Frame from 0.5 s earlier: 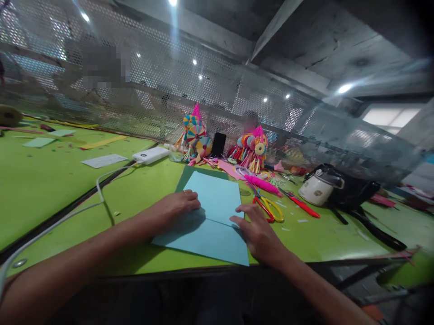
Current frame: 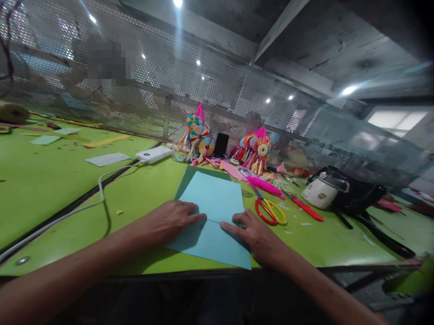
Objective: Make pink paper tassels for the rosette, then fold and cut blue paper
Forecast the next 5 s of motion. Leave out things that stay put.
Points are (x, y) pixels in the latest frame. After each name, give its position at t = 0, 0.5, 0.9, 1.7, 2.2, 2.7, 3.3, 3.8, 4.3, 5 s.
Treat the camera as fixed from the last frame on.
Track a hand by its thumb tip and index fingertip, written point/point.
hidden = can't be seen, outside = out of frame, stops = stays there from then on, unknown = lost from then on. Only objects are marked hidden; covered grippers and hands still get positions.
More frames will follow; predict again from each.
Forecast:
left hand: (191, 223)/(205, 217) (186, 226)/(208, 219) (182, 227)/(205, 220) unknown
right hand: (242, 233)/(221, 225) (240, 231)/(218, 223) (244, 234)/(223, 225) (256, 240)/(239, 236) (211, 228)/(199, 223) (262, 247)/(241, 233) (241, 223)/(240, 209) (226, 203)/(227, 192) (226, 208)/(230, 206) (224, 193)/(224, 194)

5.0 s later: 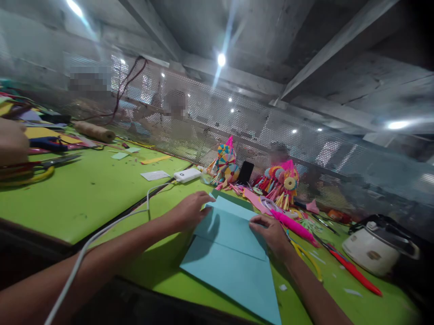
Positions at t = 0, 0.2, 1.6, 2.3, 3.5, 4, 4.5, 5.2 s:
folded light blue paper sheet: (231, 227) (239, 228) (240, 227) (237, 225) (237, 228) (241, 229) (242, 230) (245, 229)
red and black utility knife: (352, 269) (352, 269) (352, 269) (346, 258) (296, 279) (299, 283) (297, 285) (297, 281)
left hand: (210, 208)/(215, 204) (221, 215)/(217, 204) (214, 226)/(214, 225) (217, 226)/(210, 228) (214, 225)/(214, 222) (221, 233)/(236, 240) (226, 241)/(237, 239) (233, 242)/(243, 242)
right hand: (250, 224)/(249, 224) (256, 224)/(254, 224) (294, 252)/(294, 243) (355, 269)/(349, 259) (298, 279)/(291, 286) (293, 295)/(280, 274) (297, 295)/(283, 276) (297, 296)/(285, 275)

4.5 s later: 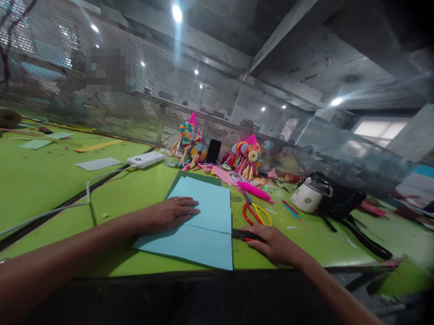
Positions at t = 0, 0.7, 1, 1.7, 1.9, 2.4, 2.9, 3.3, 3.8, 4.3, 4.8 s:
red and black utility knife: (248, 236) (249, 233) (245, 227) (248, 231) (246, 231) (249, 236) (252, 235) (251, 237) (247, 233) (239, 230) (235, 229)
left hand: (189, 217)/(201, 213) (196, 216)/(206, 214) (197, 218)/(211, 216) (202, 221)/(214, 217) (202, 221)/(214, 217) (202, 222)/(214, 216) (201, 219)/(216, 219) (208, 229)/(217, 223) (210, 233)/(218, 216) (211, 230)/(211, 218) (208, 215)/(205, 222)
right hand: (250, 243)/(241, 232) (250, 243)/(242, 231) (246, 237)/(238, 226) (247, 240)/(242, 230) (245, 240)/(239, 229) (249, 244)/(243, 233) (253, 245)/(248, 233) (253, 246)/(248, 234) (256, 248)/(253, 229) (249, 244)/(246, 226) (245, 244)/(242, 227)

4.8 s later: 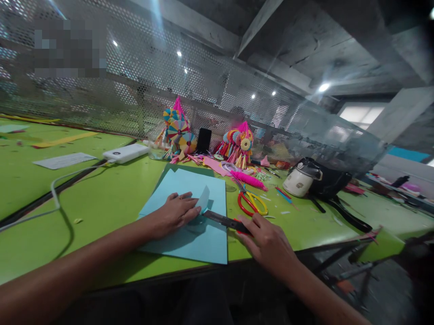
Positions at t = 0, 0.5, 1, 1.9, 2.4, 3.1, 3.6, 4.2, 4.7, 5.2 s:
red and black utility knife: (230, 222) (243, 221) (235, 221) (241, 227) (244, 228) (247, 232) (239, 221) (240, 227) (237, 231) (233, 229)
left hand: (200, 210)/(198, 217) (198, 211)/(196, 219) (196, 211)/(198, 218) (189, 222)/(197, 218) (190, 222)/(197, 218) stops
right hand: (241, 235)/(237, 218) (249, 231)/(247, 217) (242, 231)/(240, 217) (248, 236)/(245, 223) (252, 238)/(248, 226) (254, 240)/(250, 230) (236, 228)/(233, 221) (239, 234)/(236, 225) (239, 238)/(236, 228) (230, 235)/(226, 226)

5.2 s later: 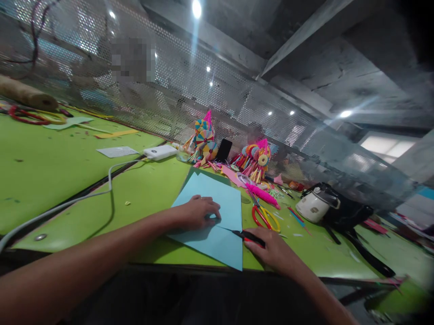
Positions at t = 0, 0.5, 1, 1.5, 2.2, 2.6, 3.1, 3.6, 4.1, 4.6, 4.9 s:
folded light blue paper sheet: (214, 198) (215, 198) (216, 200) (219, 204) (220, 205) (219, 205) (219, 205) stops
red and black utility knife: (250, 237) (245, 240) (254, 240) (255, 236) (252, 235) (252, 236) (248, 236) (242, 235) (238, 236) (231, 233) (229, 234)
left hand: (215, 223)/(220, 222) (214, 221)/(220, 219) (201, 206)/(205, 202) (206, 215)/(205, 211) (209, 217)/(213, 212) (209, 218)/(212, 212) stops
right hand: (247, 242)/(242, 233) (249, 249)/(244, 239) (253, 245)/(247, 239) (255, 243)/(250, 236) (252, 242)/(253, 238) (251, 243)/(251, 238) (249, 244)/(249, 238) (244, 244)/(245, 240) (238, 243)/(239, 238) (230, 241)/(233, 237) (229, 241)/(232, 239)

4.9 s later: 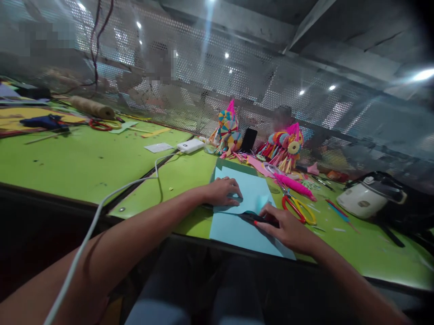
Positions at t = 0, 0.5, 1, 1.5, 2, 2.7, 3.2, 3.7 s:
red and black utility knife: (258, 219) (258, 220) (250, 218) (244, 218) (238, 216) (229, 227) (291, 187) (286, 184)
right hand: (259, 225)/(262, 224) (256, 225)/(260, 225) (250, 223)/(253, 221) (244, 222)/(248, 221) (238, 221)/(242, 218) (236, 234)/(239, 231) (287, 192)/(289, 191) (286, 191)/(286, 186)

